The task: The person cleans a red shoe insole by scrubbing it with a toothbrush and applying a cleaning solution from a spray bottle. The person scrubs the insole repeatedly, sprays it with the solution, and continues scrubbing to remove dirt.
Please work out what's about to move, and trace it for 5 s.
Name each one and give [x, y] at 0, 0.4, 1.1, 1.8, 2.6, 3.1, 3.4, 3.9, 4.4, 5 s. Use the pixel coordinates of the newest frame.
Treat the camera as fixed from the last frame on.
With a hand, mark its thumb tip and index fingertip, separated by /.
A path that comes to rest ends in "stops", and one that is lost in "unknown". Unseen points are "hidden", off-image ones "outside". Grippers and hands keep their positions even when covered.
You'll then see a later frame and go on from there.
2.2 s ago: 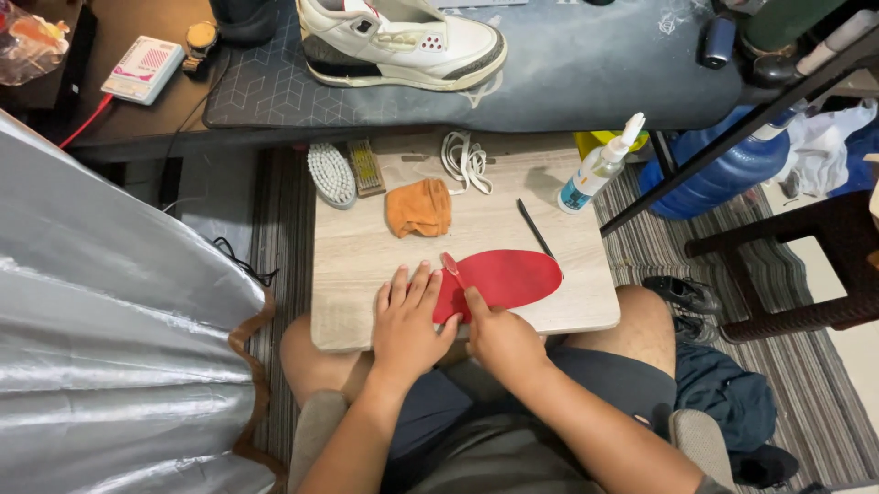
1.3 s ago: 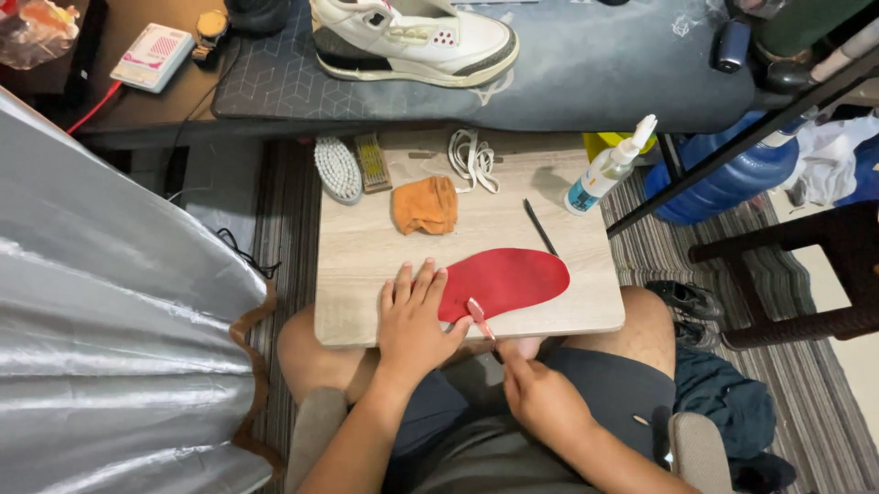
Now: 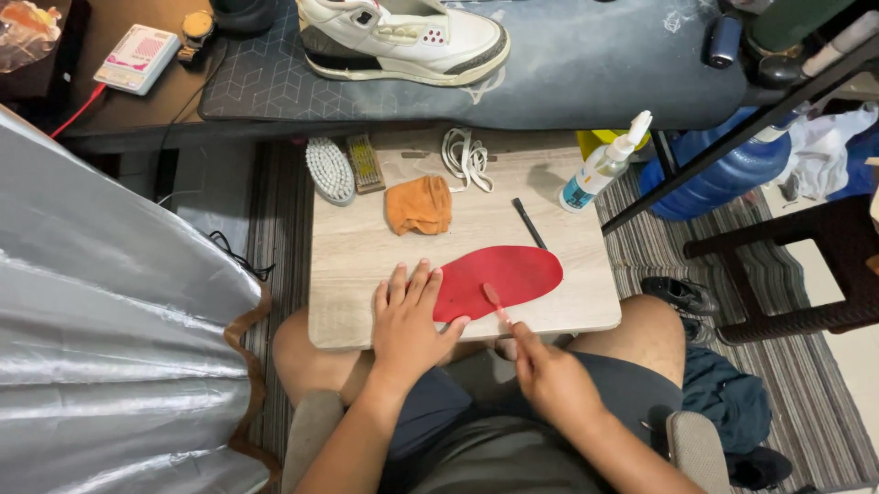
red toothbrush: [505, 320] [526, 298] [515, 294] [486, 309] [514, 288] [481, 328] [511, 315] [512, 322] [494, 332] [487, 337]
left hand: [465, 319]/[435, 271] [463, 319]/[434, 272] [466, 323]/[438, 273] [466, 323]/[438, 274] [466, 322]/[438, 273] [461, 320]/[433, 272] [463, 320]/[434, 273] [455, 319]/[435, 272] [448, 319]/[436, 271] [445, 320]/[436, 272]
right hand: [523, 360]/[518, 325] [542, 339]/[540, 308] [527, 334]/[524, 306] [502, 342]/[494, 320] [529, 317]/[525, 291] [506, 359]/[488, 328] [533, 353]/[527, 319] [532, 360]/[528, 325] [516, 370]/[511, 338] [509, 375]/[500, 344]

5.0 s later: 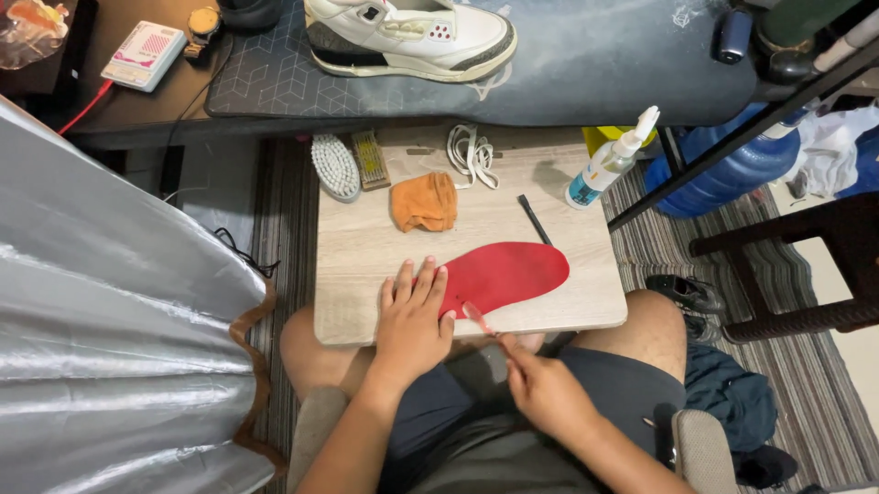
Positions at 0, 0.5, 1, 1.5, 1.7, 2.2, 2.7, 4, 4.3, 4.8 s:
red toothbrush: [492, 333] [488, 332] [499, 322] [508, 316] [488, 335] [495, 332] [495, 326] [508, 298] [505, 307] [500, 307]
right hand: [514, 371]/[504, 341] [509, 372]/[499, 339] [517, 362]/[507, 321] [524, 354]/[521, 320] [512, 375]/[503, 343] [520, 373]/[508, 343] [516, 363]/[505, 326] [523, 332]/[516, 301] [523, 332]/[509, 310] [523, 332]/[515, 319]

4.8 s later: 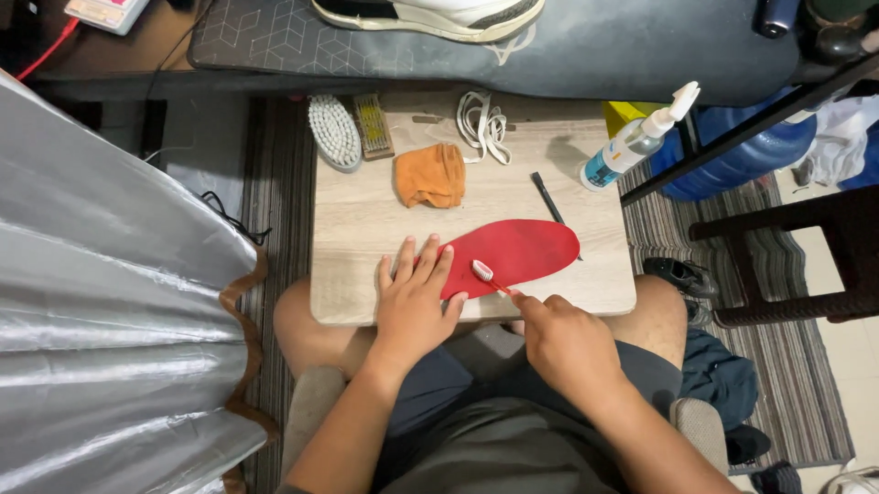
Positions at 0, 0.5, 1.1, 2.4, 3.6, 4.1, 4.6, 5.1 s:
red toothbrush: [504, 290] [495, 275] [511, 284] [517, 251] [503, 209] [522, 206] stops
black pen-like tool: [552, 204] [552, 204] [552, 204] [552, 204] [552, 204] [578, 191] [554, 133] [538, 118]
right hand: [528, 318]/[519, 303] [515, 303]/[505, 286] [538, 295]/[533, 290] [539, 254]/[542, 249] [527, 223]/[519, 213] [554, 203]/[547, 192] [563, 156]/[564, 149] [547, 142]/[554, 133]

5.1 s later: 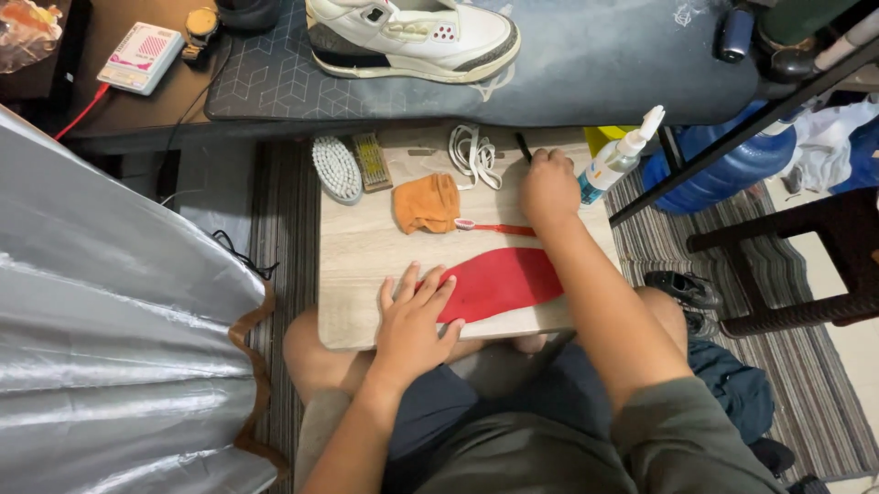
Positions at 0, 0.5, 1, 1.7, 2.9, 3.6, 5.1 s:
spray bottle with blue label: [613, 162] [613, 162] [615, 263] [511, 373] [511, 375] [512, 375] [610, 169]
black pen-like tool: [526, 151] [535, 172] stops
left hand: [462, 325]/[454, 279] [464, 325]/[454, 281] [464, 333]/[443, 270] [462, 329]/[448, 274] [462, 329]/[449, 275] [460, 329]/[449, 277] [470, 318]/[439, 269]
right hand: [537, 172]/[543, 163] [611, 157]/[691, 119] [612, 249]/[642, 197] [482, 351]/[485, 336] [482, 355]/[490, 342] [481, 351]/[486, 327] [619, 163]/[643, 144]

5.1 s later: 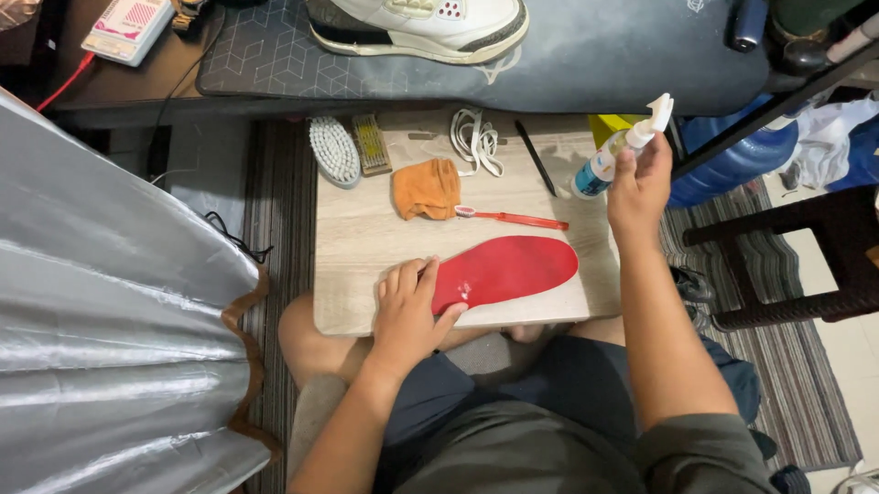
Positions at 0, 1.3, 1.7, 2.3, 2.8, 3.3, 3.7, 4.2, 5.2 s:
red toothbrush: [514, 218] [516, 284] [508, 289] [495, 314] [514, 303] [506, 278] [509, 268] [501, 266] [502, 285]
right hand: [624, 151]/[650, 131] [531, 297]/[528, 285] [524, 304]/[536, 299] [508, 328]/[526, 329] [525, 318]/[545, 320] [513, 289]/[535, 294] [517, 281]/[536, 284] [508, 280]/[528, 282] [508, 292]/[530, 298]

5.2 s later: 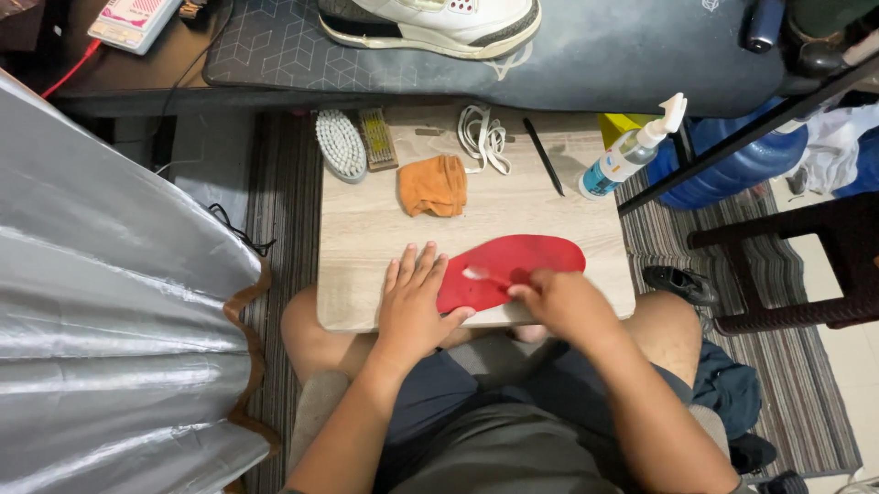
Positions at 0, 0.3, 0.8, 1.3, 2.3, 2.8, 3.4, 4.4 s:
red toothbrush: [507, 284] [500, 272] [492, 277] [494, 275] [497, 291] [506, 278] [508, 259] [507, 261]
right hand: [513, 291]/[535, 297] [505, 280]/[523, 289] [498, 286]/[517, 293] [501, 283]/[519, 294] [502, 295]/[520, 302] [512, 282]/[528, 293] [511, 264]/[528, 273] [514, 267]/[530, 279]

